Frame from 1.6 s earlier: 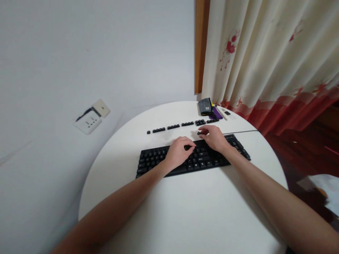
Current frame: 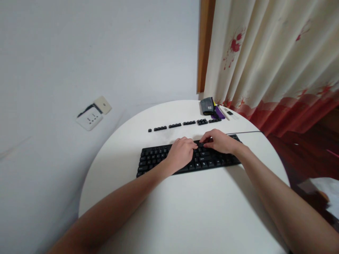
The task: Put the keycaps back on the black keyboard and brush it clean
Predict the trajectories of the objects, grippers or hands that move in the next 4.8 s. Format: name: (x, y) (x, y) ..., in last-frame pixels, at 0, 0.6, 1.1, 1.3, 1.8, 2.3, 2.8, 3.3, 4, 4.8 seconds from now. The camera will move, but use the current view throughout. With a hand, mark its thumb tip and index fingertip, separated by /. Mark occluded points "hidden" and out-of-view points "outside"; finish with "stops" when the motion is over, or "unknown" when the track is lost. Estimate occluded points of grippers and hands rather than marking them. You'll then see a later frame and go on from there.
right hand: (204, 145)/(200, 145) (206, 144)/(200, 145) (204, 141)/(204, 143) (204, 142)/(204, 144) (204, 143)/(203, 143) (204, 144)/(203, 143) (204, 139)/(203, 141) (203, 142)/(203, 142) (202, 142)/(203, 142) (222, 127)/(216, 125)

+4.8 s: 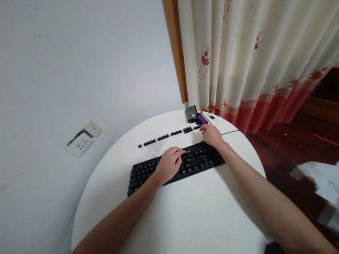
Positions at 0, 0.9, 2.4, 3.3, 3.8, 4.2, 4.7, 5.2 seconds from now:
black keycap: (186, 132) hidden (188, 138) (196, 148) (196, 151) hidden hidden hidden
black keycap: (189, 131) (199, 132) (192, 137) (194, 137) (196, 140) (198, 145) (198, 146) (200, 148)
left hand: (180, 156)/(188, 153) (186, 133)/(190, 131) (192, 140)/(193, 137) (196, 149)/(198, 147) (196, 150)/(199, 152) stops
right hand: (205, 133)/(200, 132) (203, 133)/(198, 133) (192, 139)/(192, 137) (194, 137)/(191, 138) (196, 139)/(193, 138) (200, 145)/(197, 146) (201, 148)/(197, 149) (201, 149)/(198, 149)

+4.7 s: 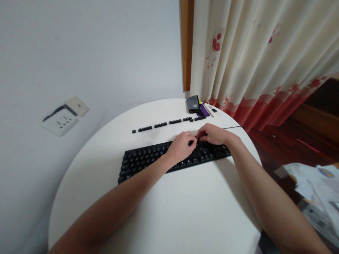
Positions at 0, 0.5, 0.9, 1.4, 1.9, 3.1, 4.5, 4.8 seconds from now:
black keycap: (196, 119) (196, 119) (196, 119) (196, 119) (196, 119) (196, 119) (199, 124) (202, 128)
left hand: (196, 141)/(199, 144) (197, 143)/(198, 145) (196, 142)/(198, 144) (196, 143)/(201, 140) (195, 143)/(202, 141) (194, 143)/(200, 143) (191, 123)/(192, 120) (191, 121)/(192, 122)
right hand: (201, 140)/(197, 140) (201, 141)/(198, 140) (201, 141)/(198, 140) (201, 135)/(199, 135) (200, 137)/(199, 138) (200, 137)/(199, 137) (200, 126)/(198, 125) (203, 128)/(201, 127)

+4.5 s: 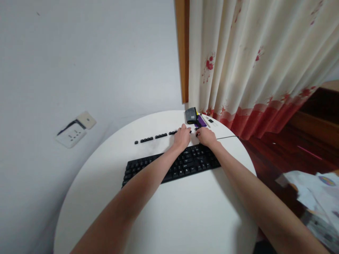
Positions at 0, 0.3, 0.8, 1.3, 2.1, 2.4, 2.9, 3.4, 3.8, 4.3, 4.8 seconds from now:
black keycap: (190, 131) (190, 131) (194, 136) (202, 147) (202, 148) hidden hidden hidden hidden hidden hidden
black keycap: (198, 134) (200, 138) (207, 131) (205, 132) (206, 133) (204, 137) (203, 144) (204, 147) hidden hidden hidden
left hand: (189, 134)/(191, 130) (189, 131)/(190, 132) (196, 137)/(197, 137) (201, 147)/(203, 148) (202, 149)/(202, 148) (201, 150)/(202, 149) (200, 152)/(203, 149) stops
right hand: (199, 136)/(196, 135) (201, 138)/(200, 137) (206, 134)/(205, 130) (205, 134)/(204, 132) (205, 135)/(204, 132) (203, 136)/(202, 136) (205, 147)/(203, 146) (206, 148)/(203, 148) (204, 146)/(202, 143) stops

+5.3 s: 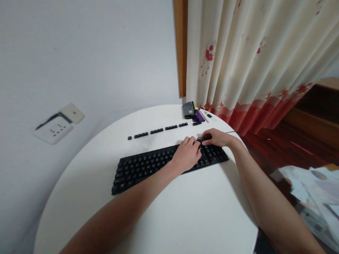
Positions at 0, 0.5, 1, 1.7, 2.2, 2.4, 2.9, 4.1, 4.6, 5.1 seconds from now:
black keycap: (194, 124) (194, 124) (194, 124) (197, 126) (200, 128) (202, 131) (208, 138) hidden hidden hidden
black keycap: (197, 123) (197, 123) (197, 123) (200, 126) (202, 127) (205, 130) (209, 129) (210, 137) (210, 139) (210, 140)
left hand: (200, 149)/(200, 146) (199, 149)/(201, 145) (193, 134)/(194, 129) (198, 124)/(196, 124) (204, 130)/(204, 130) (206, 132)/(207, 132) (208, 140)/(211, 139) (209, 143)/(212, 144) (209, 143)/(211, 146) (207, 142)/(211, 142)
right hand: (202, 144)/(201, 141) (212, 124)/(208, 124) (215, 121)/(210, 120) (214, 120)/(209, 119) (203, 130)/(203, 129) (206, 132)/(206, 130) (206, 125)/(207, 126) (212, 138)/(209, 139) (212, 140)/(210, 141) (212, 141)/(210, 141)

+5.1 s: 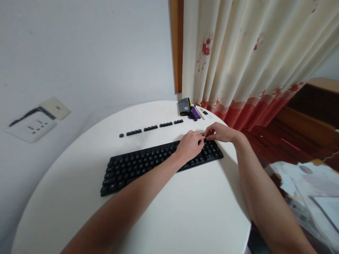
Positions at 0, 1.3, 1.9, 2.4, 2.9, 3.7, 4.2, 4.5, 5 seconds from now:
black keycap: (195, 120) (195, 120) (195, 121) (201, 126) (206, 124) (209, 136) (209, 136) hidden hidden
left hand: (203, 140)/(207, 140) (199, 141)/(205, 142) (194, 136)/(200, 139) (195, 137)/(200, 140) (201, 142)/(210, 140) (200, 141)/(209, 140) (201, 141)/(209, 140) (201, 141)/(208, 141) (179, 123)/(189, 122)
right hand: (207, 139)/(205, 139) (206, 138)/(204, 135) (195, 122)/(192, 121) (202, 125)/(199, 126) (206, 124)/(205, 122) (212, 138)/(210, 139) (218, 139)/(205, 133) (219, 147)/(207, 132) (222, 143)/(215, 136)

